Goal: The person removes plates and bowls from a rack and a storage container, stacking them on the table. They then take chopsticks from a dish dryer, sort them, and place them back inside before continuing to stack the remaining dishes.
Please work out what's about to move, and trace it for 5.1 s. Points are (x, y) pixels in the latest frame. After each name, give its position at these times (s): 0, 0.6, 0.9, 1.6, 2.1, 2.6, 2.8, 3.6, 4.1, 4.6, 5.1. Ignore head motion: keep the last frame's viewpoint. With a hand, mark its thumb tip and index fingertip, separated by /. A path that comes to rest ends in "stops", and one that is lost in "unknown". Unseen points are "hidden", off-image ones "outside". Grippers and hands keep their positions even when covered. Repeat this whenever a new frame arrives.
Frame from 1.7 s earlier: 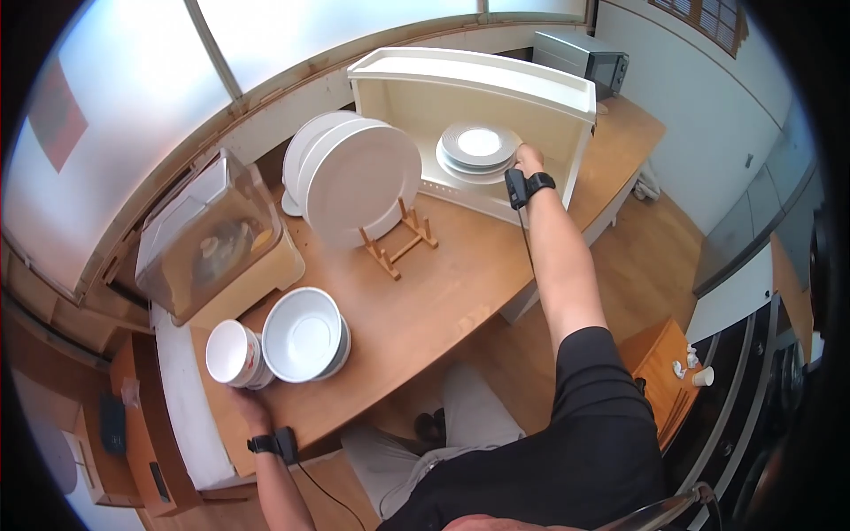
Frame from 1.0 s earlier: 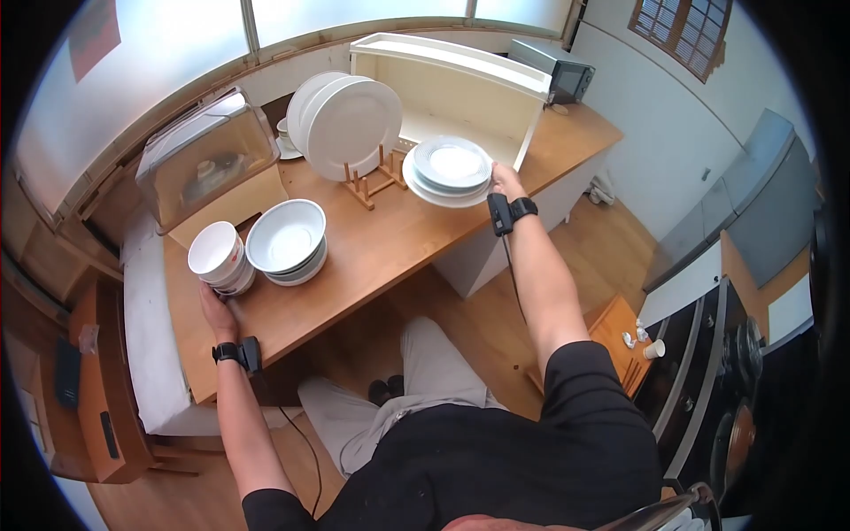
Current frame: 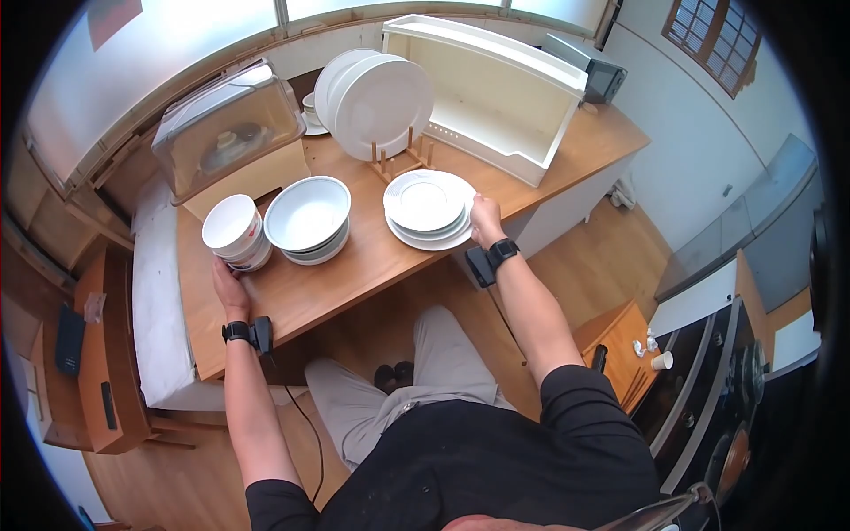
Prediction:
small white plate with ring pattern: (426, 200) (431, 201) (425, 203) (443, 195) (336, 191) (310, 212) stops
small plain white plate: hidden hidden hidden (426, 198) (426, 198) (426, 198) (426, 198) (436, 202) (379, 175) (314, 208) (309, 209)
right hand: (476, 194)/(468, 203) (465, 184)/(470, 193) (440, 192)/(457, 181) (466, 172)/(467, 180) (361, 157)/(366, 169) (336, 185)/(351, 187) (349, 179)/(364, 182) (454, 197)/(468, 199) (404, 156)/(407, 163) (334, 182)/(349, 184) (432, 178)/(448, 181)

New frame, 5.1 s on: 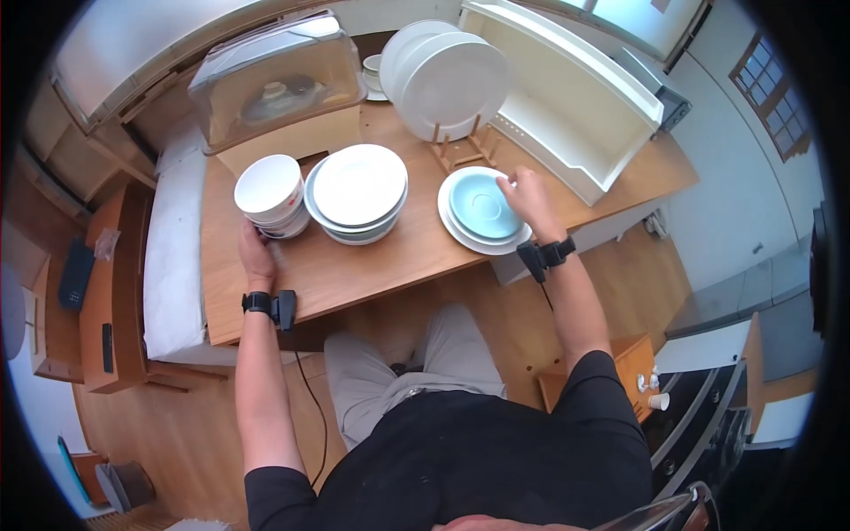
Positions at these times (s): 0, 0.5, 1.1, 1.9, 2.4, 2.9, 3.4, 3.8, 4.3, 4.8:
light blue saucer: (485, 206) (492, 204) (429, 156) (357, 181) (357, 181) (357, 181) (357, 181) hidden hidden hidden
medium white plate: hidden (485, 208) (485, 208) (485, 208) (490, 206) (498, 207) (424, 164) (361, 178) stops
right hand: (497, 178)/(511, 184) (515, 204)/(527, 212) (464, 148)/(467, 158) (453, 165)/(468, 175) (515, 209)/(530, 218) (530, 204)/(534, 215) (467, 149)/(467, 157) (399, 155)/(409, 162) (456, 175)/(471, 178) (514, 212)/(530, 214)

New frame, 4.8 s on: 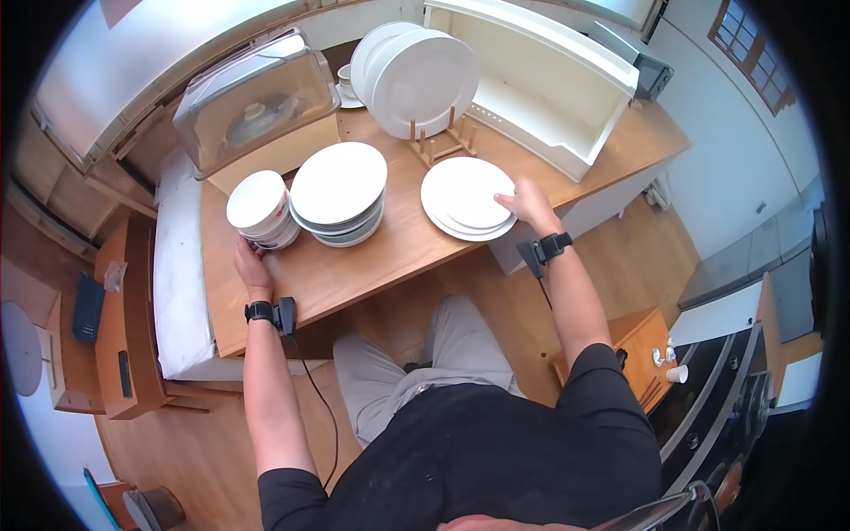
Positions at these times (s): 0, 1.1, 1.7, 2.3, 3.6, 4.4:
medium white plate: (477, 194) (355, 172) (339, 177) (338, 177) hidden hidden
large plain white plate: (469, 198) (469, 198) (469, 198) (472, 195) (347, 166) (339, 175)
right hand: (497, 196)/(515, 197) (381, 151)/(386, 165) (370, 158)/(396, 166) (498, 197)/(518, 194) (375, 151)/(375, 163) (504, 202)/(522, 208)

